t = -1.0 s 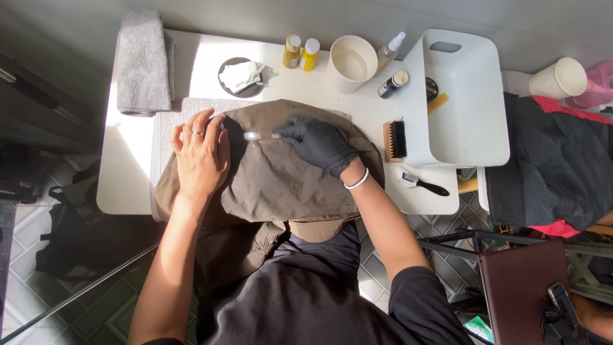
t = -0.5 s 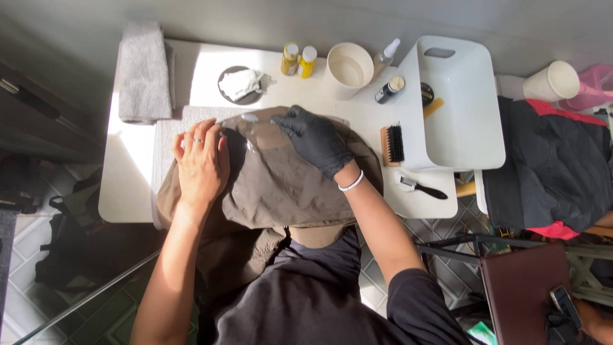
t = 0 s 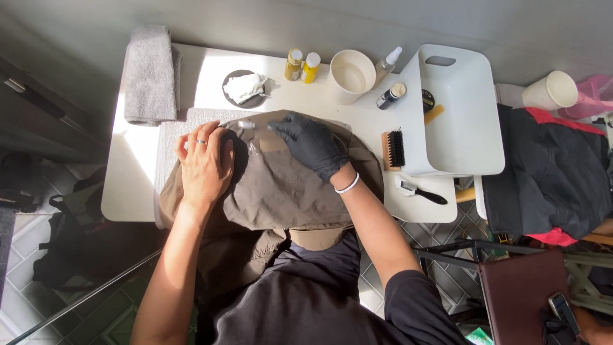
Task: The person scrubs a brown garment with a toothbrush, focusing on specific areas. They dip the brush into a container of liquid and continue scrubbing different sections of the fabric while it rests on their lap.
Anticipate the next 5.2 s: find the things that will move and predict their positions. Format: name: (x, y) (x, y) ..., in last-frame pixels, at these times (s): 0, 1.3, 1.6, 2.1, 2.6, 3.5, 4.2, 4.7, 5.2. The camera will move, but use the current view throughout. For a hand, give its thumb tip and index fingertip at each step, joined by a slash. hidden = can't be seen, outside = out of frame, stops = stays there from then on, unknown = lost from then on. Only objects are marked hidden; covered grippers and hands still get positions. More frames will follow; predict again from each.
toothbrush: (263, 127) (271, 135) (276, 128) (275, 139) (285, 137) (286, 135) (287, 151) (292, 133) (286, 133)
left hand: (228, 145)/(224, 133) (241, 150)/(226, 132) (242, 151)/(226, 133) (258, 164)/(229, 129) (260, 175)/(228, 131) (274, 168)/(247, 127) stops
right hand: (277, 128)/(272, 128) (289, 133)/(282, 128) (292, 139)/(285, 131) (289, 142)/(283, 140) (298, 146)/(289, 140) (298, 143)/(293, 144) (299, 144)/(293, 145) (304, 135)/(298, 135) (301, 135)/(294, 131)

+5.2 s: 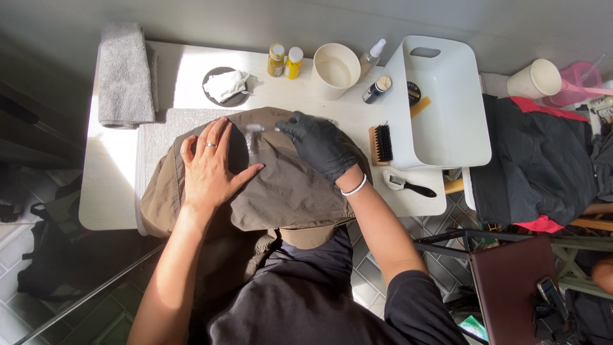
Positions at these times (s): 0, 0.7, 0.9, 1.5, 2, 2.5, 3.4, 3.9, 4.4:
toothbrush: (272, 128) (270, 132) (269, 131) (264, 129) (259, 109) (266, 116) (272, 118) (265, 125) (287, 115)
left hand: (262, 166)/(230, 123) (262, 167)/(228, 124) (262, 167)/(228, 124) (262, 168)/(227, 125) (263, 169)/(225, 124) (261, 168)/(213, 116) (261, 166)/(208, 115) (263, 168)/(216, 116) (252, 137)/(229, 111)
right hand: (287, 130)/(280, 125) (284, 127)/(276, 125) (284, 127)/(275, 123) (281, 125)/(271, 119) (274, 126)/(263, 118) (273, 135)/(266, 117) (277, 137)/(272, 118) (279, 150)/(273, 128) (301, 124)/(293, 109)

